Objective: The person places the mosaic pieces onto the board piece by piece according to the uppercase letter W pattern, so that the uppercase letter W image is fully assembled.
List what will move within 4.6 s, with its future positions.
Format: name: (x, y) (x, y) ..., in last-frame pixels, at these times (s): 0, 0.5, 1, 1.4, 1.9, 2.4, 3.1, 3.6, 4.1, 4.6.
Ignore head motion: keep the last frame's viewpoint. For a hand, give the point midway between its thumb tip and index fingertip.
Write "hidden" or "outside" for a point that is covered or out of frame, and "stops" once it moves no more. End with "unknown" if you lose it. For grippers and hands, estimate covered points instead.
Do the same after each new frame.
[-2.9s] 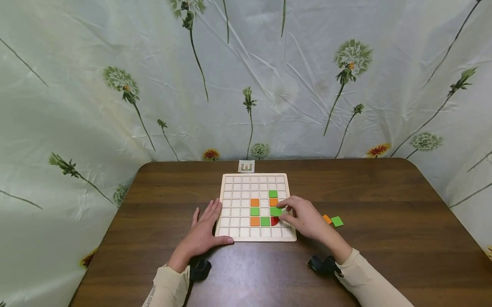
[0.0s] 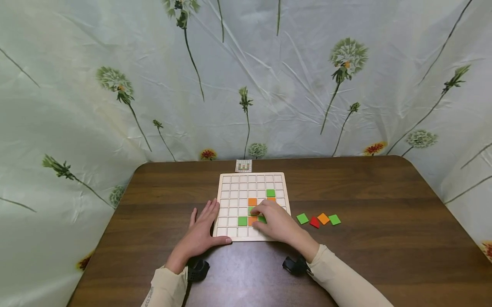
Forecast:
red quarter-circle tile: (314, 223) (314, 223) (314, 223) (314, 223) (314, 222) (313, 222) (313, 223) (309, 223) (308, 223) (303, 221)
right hand: (250, 221) (278, 218) (302, 218) (313, 220) (314, 223) (311, 225) (310, 226) (309, 225) (309, 226) (303, 224)

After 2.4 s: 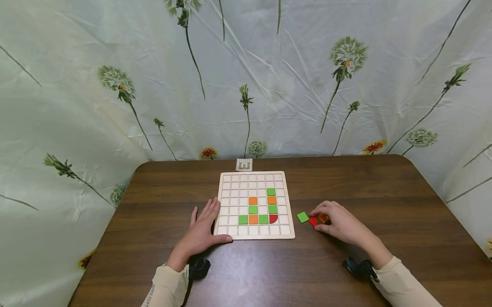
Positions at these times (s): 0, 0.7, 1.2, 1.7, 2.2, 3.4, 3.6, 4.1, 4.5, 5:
red quarter-circle tile: (314, 221) (313, 221) (310, 221) (309, 221) (303, 220) (251, 220) (244, 220) (234, 218) stops
right hand: (311, 223) (310, 224) (309, 223) (310, 225) (303, 223) (249, 224) (242, 224) (232, 221) stops

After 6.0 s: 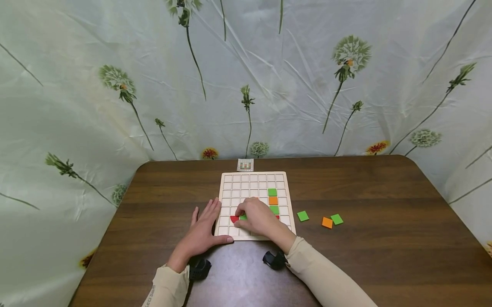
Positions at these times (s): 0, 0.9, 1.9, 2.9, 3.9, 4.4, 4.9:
green square tile: (337, 219) (337, 219) (337, 219) (338, 218) (302, 213) (281, 210) (263, 209)
right hand: (232, 222) (272, 215) (322, 221) (337, 221) (301, 216) (279, 213) (260, 212)

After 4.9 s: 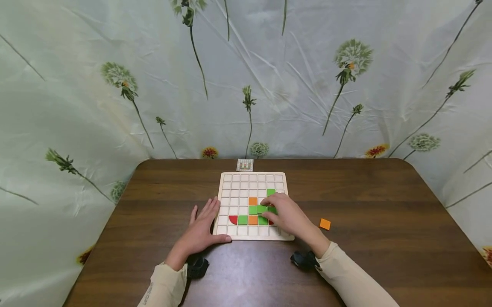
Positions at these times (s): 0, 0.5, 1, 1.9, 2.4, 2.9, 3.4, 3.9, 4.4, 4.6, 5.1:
green square tile: (262, 209) (246, 209) (236, 210) stops
right hand: (259, 212) (243, 211) (233, 212) (230, 211) (231, 210) (239, 208) (263, 205) (294, 209) (315, 216) (321, 218) (325, 224)

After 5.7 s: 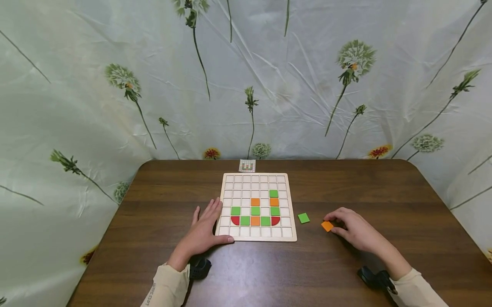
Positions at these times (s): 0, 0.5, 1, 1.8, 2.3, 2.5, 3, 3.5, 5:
orange square tile: (327, 226) (326, 223) (320, 219) (294, 218) (279, 213) (272, 211) (258, 205) (247, 200) (237, 202)
right hand: (327, 227) (326, 226) (320, 222) (294, 220) (279, 217) (272, 214) (257, 208) (244, 202) (235, 203)

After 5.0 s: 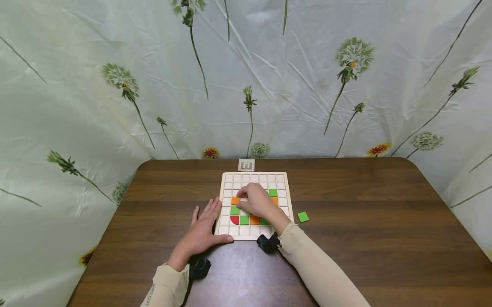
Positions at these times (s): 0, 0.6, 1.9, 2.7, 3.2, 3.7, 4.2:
green square tile: (303, 217) (303, 217) (303, 217) (303, 217) (302, 217) (300, 212) (292, 207)
right hand: (234, 202) (236, 199) (297, 210) (303, 217) (303, 218) (300, 213) (291, 209)

